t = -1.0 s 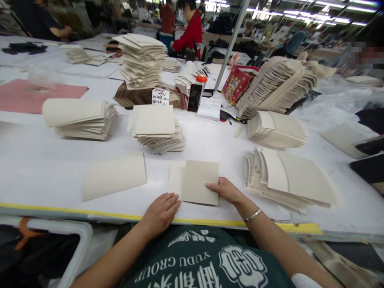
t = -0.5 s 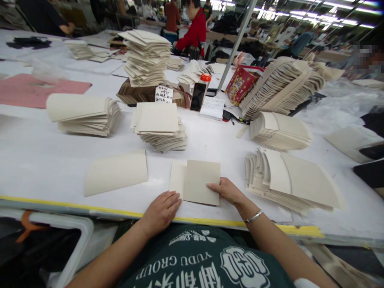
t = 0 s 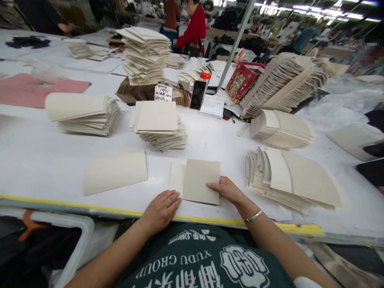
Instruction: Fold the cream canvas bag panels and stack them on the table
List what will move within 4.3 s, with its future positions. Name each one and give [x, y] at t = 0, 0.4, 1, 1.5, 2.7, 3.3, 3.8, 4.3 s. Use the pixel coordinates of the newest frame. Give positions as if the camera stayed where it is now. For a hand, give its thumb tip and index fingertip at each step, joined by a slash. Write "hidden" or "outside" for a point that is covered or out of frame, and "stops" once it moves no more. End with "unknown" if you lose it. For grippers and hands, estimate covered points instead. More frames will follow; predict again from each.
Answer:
square beige canvas panel: [202, 182] [202, 181] [202, 180] [203, 179] [206, 178] [209, 178] [203, 177] [199, 176]
left hand: [175, 209]/[181, 201] [176, 208]/[182, 200] [176, 207]/[185, 200] [185, 201]/[185, 197] [191, 198]/[189, 196] [212, 206]/[218, 200] [207, 202]/[211, 194] [189, 183]/[186, 166]
right hand: [209, 185]/[204, 182] [209, 184]/[204, 181] [209, 184]/[205, 181] [207, 182]/[204, 180] [214, 182]/[216, 182] [214, 182]/[216, 180] [214, 175]/[216, 182] [210, 174]/[217, 181]

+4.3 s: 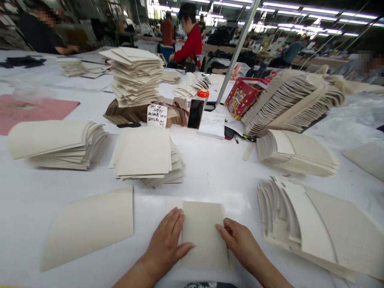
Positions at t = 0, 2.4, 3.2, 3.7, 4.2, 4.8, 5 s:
square beige canvas panel: [204, 234] outside outside outside stops
rectangular cream canvas panel: [175, 206] outside outside [365, 257] stops
rectangular cream canvas panel: [90, 224] [90, 224] [79, 247] [164, 274] outside stops
left hand: [190, 243]/[186, 217] [210, 250]/[204, 249] [113, 256]/[118, 239] outside/[185, 280] [126, 188]/[123, 172] [112, 189]/[124, 175] unknown
right hand: [218, 226]/[228, 237] outside/[248, 263] [335, 273]/[325, 238] [201, 269]/[190, 257] [185, 206]/[187, 184] [128, 182]/[123, 165] [127, 180]/[124, 168]

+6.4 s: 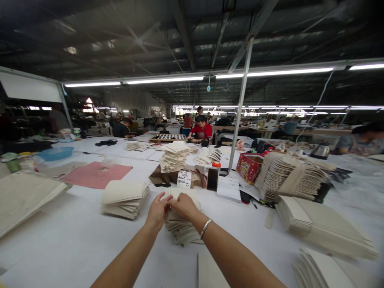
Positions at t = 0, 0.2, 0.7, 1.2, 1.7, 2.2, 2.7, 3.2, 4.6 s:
rectangular cream canvas panel: [211, 272] [211, 272] [211, 272] [211, 272] [218, 284] [209, 277] stops
square beige canvas panel: [182, 200] [183, 204] [210, 182] [263, 273] outside outside outside outside outside
left hand: [168, 200]/[165, 192] [171, 202]/[166, 193] [195, 214]/[188, 197] outside/[226, 266] outside outside outside outside outside
right hand: [172, 200]/[176, 203] [178, 197]/[179, 197] [227, 188]/[228, 190] [279, 282]/[268, 271] outside outside outside outside outside

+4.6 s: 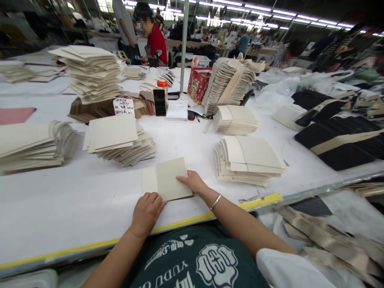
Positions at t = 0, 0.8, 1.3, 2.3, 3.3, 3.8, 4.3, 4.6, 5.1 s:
square beige canvas panel: [173, 179] [173, 177] [172, 177] [172, 175] [172, 176] [170, 184] [160, 193] [157, 206] [178, 178]
left hand: [164, 202]/[160, 204] [166, 199]/[160, 202] [163, 201]/[160, 202] [169, 200]/[173, 195] [167, 195]/[173, 189] [148, 198]/[155, 191] [154, 201]/[158, 192] [152, 199]/[157, 191] [147, 219]/[156, 209]
right hand: [177, 178]/[177, 177] [182, 180]/[181, 179] [179, 181]/[175, 177] [181, 179]/[182, 175] [187, 180]/[188, 177] [181, 189]/[176, 183] [176, 206]/[173, 204] [171, 213]/[166, 212] [185, 190]/[182, 189]

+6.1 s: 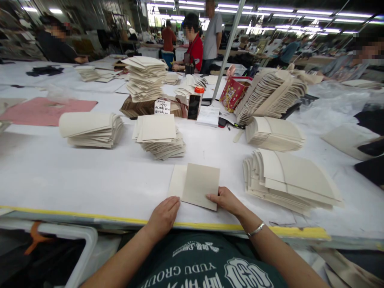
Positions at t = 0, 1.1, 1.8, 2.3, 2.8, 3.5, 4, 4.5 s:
left hand: [175, 210]/[181, 204] [176, 208]/[181, 198] [176, 207]/[182, 197] [175, 208]/[183, 199] [180, 207]/[185, 201] [191, 201]/[189, 203] [200, 206]/[205, 203] [194, 193]/[195, 183]
right hand: [207, 196]/[204, 195] [208, 196]/[204, 194] [208, 197]/[204, 194] [208, 197]/[204, 194] [208, 194]/[205, 193] [214, 197]/[218, 200] [214, 196]/[218, 198] [212, 196]/[214, 198]

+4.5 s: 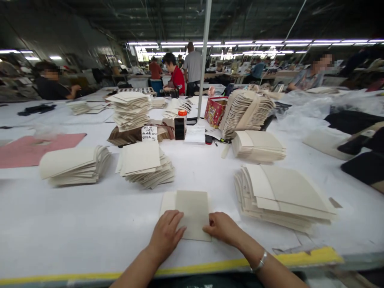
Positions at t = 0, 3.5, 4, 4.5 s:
rectangular cream canvas panel: [169, 202] [169, 202] [169, 202] [172, 214]
square beige canvas panel: [193, 214] [193, 210] [188, 198] [188, 198]
left hand: [185, 229]/[185, 216] [189, 212]/[189, 200] [188, 199]/[192, 188] unknown
right hand: [207, 228]/[209, 229] [206, 195]/[208, 201] [198, 197]/[196, 187] [192, 207]/[189, 195]

